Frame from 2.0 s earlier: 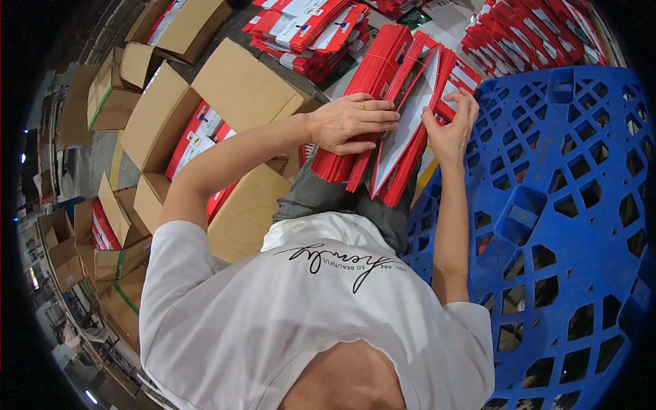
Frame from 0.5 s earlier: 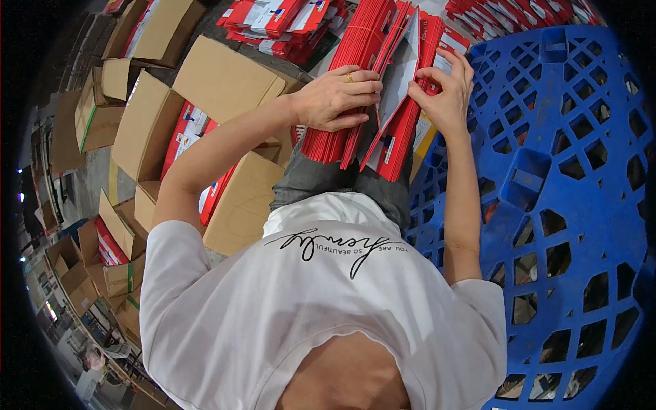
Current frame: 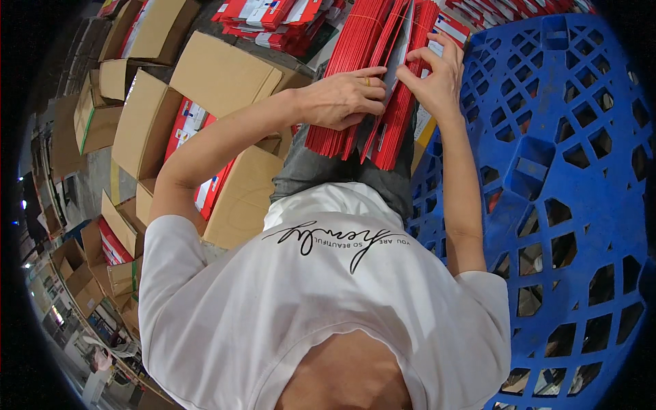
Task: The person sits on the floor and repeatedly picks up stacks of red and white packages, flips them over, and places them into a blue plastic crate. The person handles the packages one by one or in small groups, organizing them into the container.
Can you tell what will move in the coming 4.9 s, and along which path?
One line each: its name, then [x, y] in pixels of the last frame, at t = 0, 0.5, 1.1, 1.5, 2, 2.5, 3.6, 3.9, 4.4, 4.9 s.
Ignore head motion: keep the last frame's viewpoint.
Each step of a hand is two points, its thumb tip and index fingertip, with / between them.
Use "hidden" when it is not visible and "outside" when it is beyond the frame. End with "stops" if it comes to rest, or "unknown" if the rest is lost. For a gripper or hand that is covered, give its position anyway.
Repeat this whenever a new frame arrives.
left hand: [362, 114]/[376, 111] [354, 113]/[363, 111] [363, 109]/[381, 93] [358, 110]/[387, 97] [356, 110]/[386, 91] [355, 108]/[375, 90] [358, 107]/[390, 95] [359, 109]/[382, 96] [345, 103]/[358, 85] [359, 111]/[367, 82]
right hand: [403, 69]/[411, 61] [415, 71]/[422, 62] [389, 65]/[406, 61] [401, 68]/[411, 57] [409, 71]/[419, 61] [408, 75]/[420, 63] [398, 73]/[411, 66] [399, 74]/[412, 66] [387, 67]/[400, 71] [373, 63]/[403, 71]

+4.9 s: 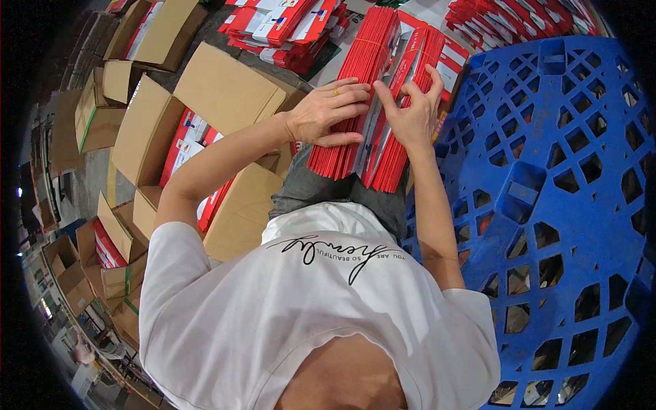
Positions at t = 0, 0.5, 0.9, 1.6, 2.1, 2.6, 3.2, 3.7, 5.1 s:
banded bundle of flat red and white cartons: [356, 92] [355, 92] [359, 92] [364, 95] [367, 96] [368, 95] [371, 96] [371, 102] [375, 103]
banded bundle of flat red and white cartons: [404, 108] [407, 109] [413, 114] [409, 111] [407, 111] [407, 108] [405, 110] [412, 113] [414, 121]
left hand: [359, 137]/[369, 109] [356, 135]/[374, 114] [355, 131]/[363, 113] [360, 125]/[371, 109] [363, 127]/[380, 107] [368, 134]/[366, 122] [366, 149]/[364, 136] [361, 161]/[373, 145] [355, 143]/[371, 120]
right hand: [375, 90]/[403, 98] [402, 90]/[432, 79] [416, 94]/[437, 73] [411, 98]/[395, 78] [384, 81]/[407, 78] [398, 89]/[413, 70] [398, 89]/[411, 71] [407, 95]/[418, 74] [413, 102]/[420, 71]

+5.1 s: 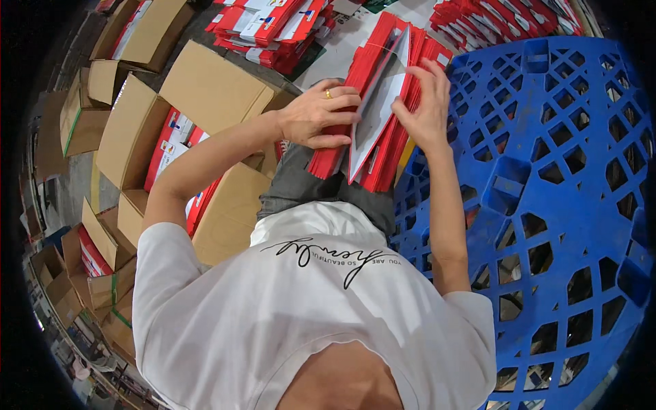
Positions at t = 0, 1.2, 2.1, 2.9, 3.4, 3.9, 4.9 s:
left hand: [344, 141]/[360, 118] [350, 140]/[369, 112] [341, 131]/[358, 106] [349, 133]/[369, 113] [344, 129]/[365, 112] [336, 126]/[354, 107] [351, 137]/[362, 100]
right hand: [401, 99]/[409, 70] [381, 96]/[399, 91] [400, 101]/[389, 79] [381, 91]/[400, 84] [387, 93]/[403, 85] [393, 94]/[404, 79] [378, 87]/[401, 83]

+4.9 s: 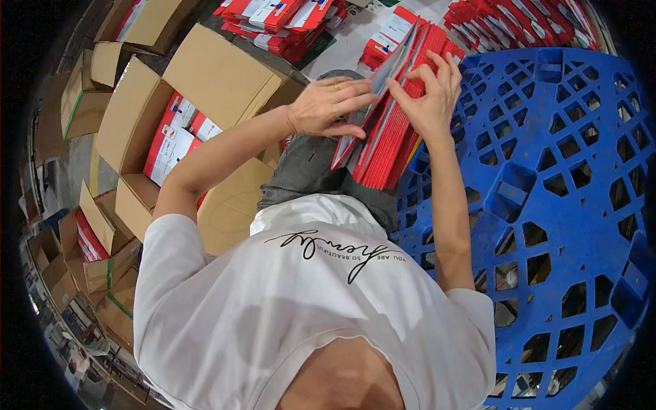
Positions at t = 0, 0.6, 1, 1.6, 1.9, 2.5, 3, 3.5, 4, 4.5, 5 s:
banded bundle of flat red and white cartons: [381, 100] [346, 85] [326, 85] [291, 88] [294, 87] [175, 209] hidden hidden hidden hidden hidden
banded bundle of flat red and white cartons: [407, 115] [398, 106] [417, 100] [315, 168] [316, 169] [164, 143] [185, 161] [194, 154] [179, 145] stops
banded bundle of flat red and white cartons: hidden hidden hidden hidden hidden hidden hidden hidden [386, 48] [386, 48] outside
banded bundle of flat red and white cartons: [421, 48] [421, 48] [421, 48] [421, 48] [421, 48] [421, 48] [421, 48] [421, 48] [421, 48] [426, 66] [419, 47]
left hand: [358, 131]/[373, 95] [358, 109]/[332, 58] [319, 99]/[308, 72] [244, 123]/[253, 108] [252, 120]/[253, 103] [145, 199]/[127, 192] [166, 193]/[163, 175] [195, 186]/[180, 199] [196, 94]/[171, 86] [406, 64]/[403, 69] [398, 18]/[381, 10]
right hand: [390, 83]/[413, 80] [404, 112]/[373, 99] [451, 83]/[433, 56] [353, 89]/[358, 76] [359, 101]/[367, 84] [182, 43]/[182, 42] [198, 126]/[192, 110] [213, 139]/[216, 120] [407, 33]/[400, 27] [434, 92]/[435, 100] [460, 60]/[460, 57]

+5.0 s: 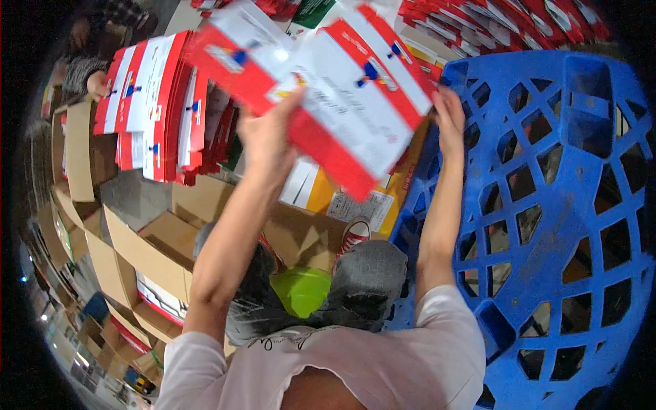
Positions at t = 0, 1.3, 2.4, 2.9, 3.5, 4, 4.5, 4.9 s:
banded bundle of flat red and white cartons: [246, 59] [161, 212] [252, 253] [261, 233] [262, 241] [244, 306] stops
banded bundle of flat red and white cartons: [359, 100] [480, 267] [288, 281] [290, 268] [300, 267] [292, 268] stops
left hand: [291, 95]/[269, 81] [66, 242]/[57, 204] [263, 270]/[241, 232] [270, 248]/[255, 204] [267, 249]/[265, 218] [289, 337]/[304, 337] [284, 338]/[300, 330] [278, 336]/[295, 332]

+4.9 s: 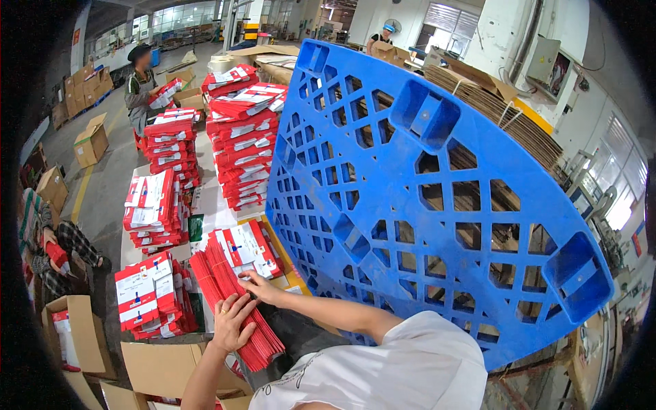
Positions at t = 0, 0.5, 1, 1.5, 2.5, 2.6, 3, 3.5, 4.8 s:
left hand: [255, 326]/[254, 303] [258, 326]/[255, 301] [257, 326]/[253, 300] [258, 325]/[251, 297] [252, 325]/[249, 302] [252, 326]/[248, 301] [252, 322]/[250, 299] [255, 323]/[246, 301] [247, 325]/[240, 304]
right hand: [238, 280]/[237, 275] [241, 282]/[237, 279] [244, 283]/[242, 281] [243, 281]/[247, 278] [239, 288]/[243, 278] [238, 289]/[242, 279] [242, 287]/[244, 278] [240, 283]/[232, 274] [247, 282]/[250, 276]

